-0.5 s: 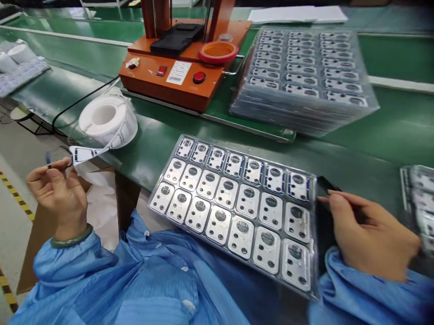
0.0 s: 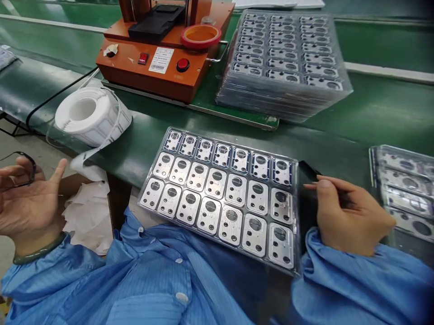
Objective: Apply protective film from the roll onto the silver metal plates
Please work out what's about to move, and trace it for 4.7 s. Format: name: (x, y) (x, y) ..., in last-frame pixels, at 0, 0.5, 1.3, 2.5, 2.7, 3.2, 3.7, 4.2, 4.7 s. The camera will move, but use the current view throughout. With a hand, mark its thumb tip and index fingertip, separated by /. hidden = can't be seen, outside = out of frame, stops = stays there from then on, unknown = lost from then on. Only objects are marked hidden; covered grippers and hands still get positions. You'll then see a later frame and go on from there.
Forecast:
clear film with blue edges: (19, 169) (150, 160) (159, 160) (165, 161) stops
left hand: (12, 188)/outside (134, 162)/(134, 159) (148, 157)/(154, 151) (161, 162)/(158, 164) (161, 164)/(159, 167) stops

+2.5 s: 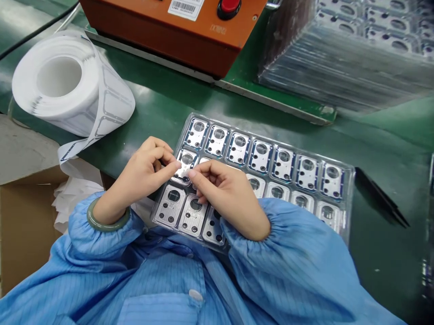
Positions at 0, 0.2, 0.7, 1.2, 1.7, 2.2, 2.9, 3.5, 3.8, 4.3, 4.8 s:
left hand: (179, 165)/(175, 168) (179, 168)/(176, 171) (179, 168)/(175, 173) (178, 168)/(174, 172) (178, 168)/(174, 172) (178, 170)/(176, 173) (174, 172)/(176, 171) (174, 172)/(175, 171) (173, 173)/(175, 171) (171, 174)/(176, 170) (169, 171)/(174, 171)
right hand: (186, 171)/(191, 178) (186, 173)/(190, 181) (187, 173)/(191, 183) (187, 173)/(191, 183) (187, 174)/(191, 183) (188, 174)/(189, 182) (193, 177)/(189, 184) (194, 177)/(191, 184) (193, 178)/(191, 185) (187, 178)/(191, 182) (193, 180)/(199, 182)

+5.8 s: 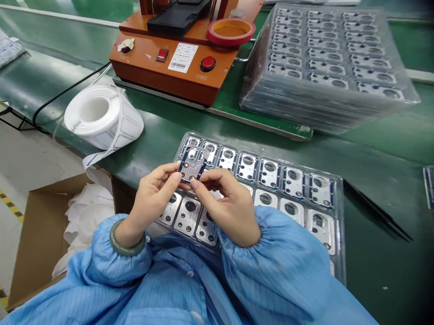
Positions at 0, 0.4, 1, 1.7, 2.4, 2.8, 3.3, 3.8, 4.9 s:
silver metal plate: (192, 166) (189, 168) (180, 175) (176, 181) (171, 183) (171, 183) (168, 183) (172, 188) (186, 207)
clear film with blue edges: (192, 166) (189, 168) (180, 175) (176, 181) (171, 183) (171, 183) (168, 183) (172, 188) (186, 207)
left hand: (182, 174)/(184, 166) (180, 174)/(183, 171) (172, 175)/(177, 175) (164, 172)/(170, 175) (159, 172)/(163, 176) (159, 171)/(163, 176) (155, 166)/(160, 175) (161, 172)/(165, 181) (182, 186)/(184, 197)
right hand: (195, 181)/(198, 184) (191, 183)/(194, 187) (187, 188)/(189, 191) (182, 194)/(184, 198) (183, 195)/(178, 195) (180, 200)/(182, 195) (183, 188)/(181, 195) (179, 193)/(182, 203) (190, 185)/(190, 200)

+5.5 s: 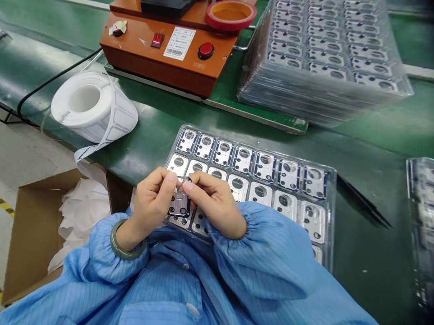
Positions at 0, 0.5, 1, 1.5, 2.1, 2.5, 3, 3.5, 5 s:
left hand: (175, 174)/(177, 188) (173, 172)/(171, 180) (166, 178)/(165, 181) (163, 190)/(161, 193) (165, 198)/(160, 202) (168, 199)/(160, 202) (166, 198)/(161, 200) (166, 202)/(161, 204) (171, 191)/(163, 199)
right hand: (182, 181)/(188, 195) (172, 189)/(183, 198) (180, 185)/(182, 189) (176, 193)/(174, 192) (175, 197)/(173, 196) (175, 198)/(172, 197) (174, 197)/(172, 197) (174, 202)/(176, 204) (173, 198)/(177, 201)

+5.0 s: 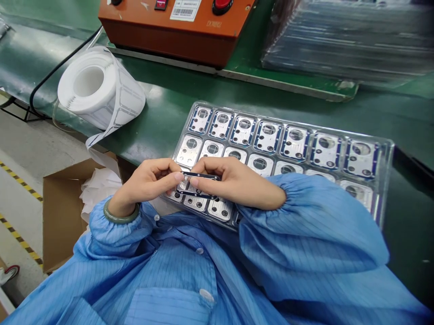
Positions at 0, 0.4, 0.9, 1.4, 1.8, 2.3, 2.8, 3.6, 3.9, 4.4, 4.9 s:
silver metal plate: (197, 184) (186, 175) (182, 177) (191, 154) (194, 150) (189, 150) stops
clear film with blue edges: (197, 184) (186, 175) (182, 177) (191, 154) (194, 150) (189, 150) stops
left hand: (186, 174)/(176, 183) (174, 165)/(167, 175) (170, 162)/(164, 172) (190, 140)/(191, 139) (205, 173)/(199, 157) (184, 162)/(189, 159) (188, 164)/(185, 164) (150, 154)/(152, 146) (96, 150)/(80, 145) (91, 147)/(92, 138) (93, 141)/(83, 137)
right hand: (188, 181)/(192, 185) (194, 164)/(196, 174) (196, 178)/(196, 176) (215, 141)/(209, 139) (212, 145)/(206, 143) (207, 149)/(200, 147) (192, 161)/(192, 166) (192, 168)/(185, 167) (186, 169)/(180, 166) (185, 171)/(181, 172) (185, 172)/(180, 174)

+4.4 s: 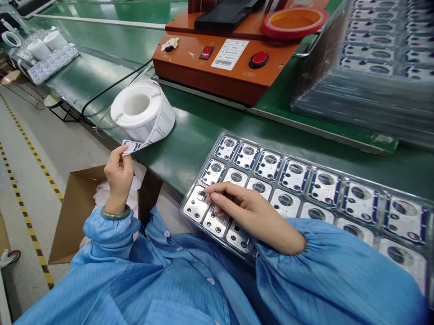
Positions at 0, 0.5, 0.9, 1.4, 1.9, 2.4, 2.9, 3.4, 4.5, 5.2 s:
clear film with blue edges: (133, 146) (133, 149) (134, 151) (135, 149) (122, 146) (95, 152) (187, 160) (243, 189) (247, 187) (238, 184)
left hand: (125, 155)/(128, 147) (128, 150)/(120, 145) (130, 152)/(126, 152) (137, 157)/(133, 152) (115, 147)/(117, 149) (89, 153)/(94, 155) (180, 186)/(183, 179) (219, 210)/(247, 210) (234, 186)/(227, 191) (226, 186)/(222, 188)
right hand: (210, 194)/(203, 194) (209, 195)/(202, 195) (209, 197)/(200, 197) (209, 196)/(200, 196) (210, 196)/(201, 196) (209, 196)/(201, 196) (230, 185)/(222, 190) (258, 202)/(253, 210) (261, 195)/(261, 204) (243, 194)/(243, 201)

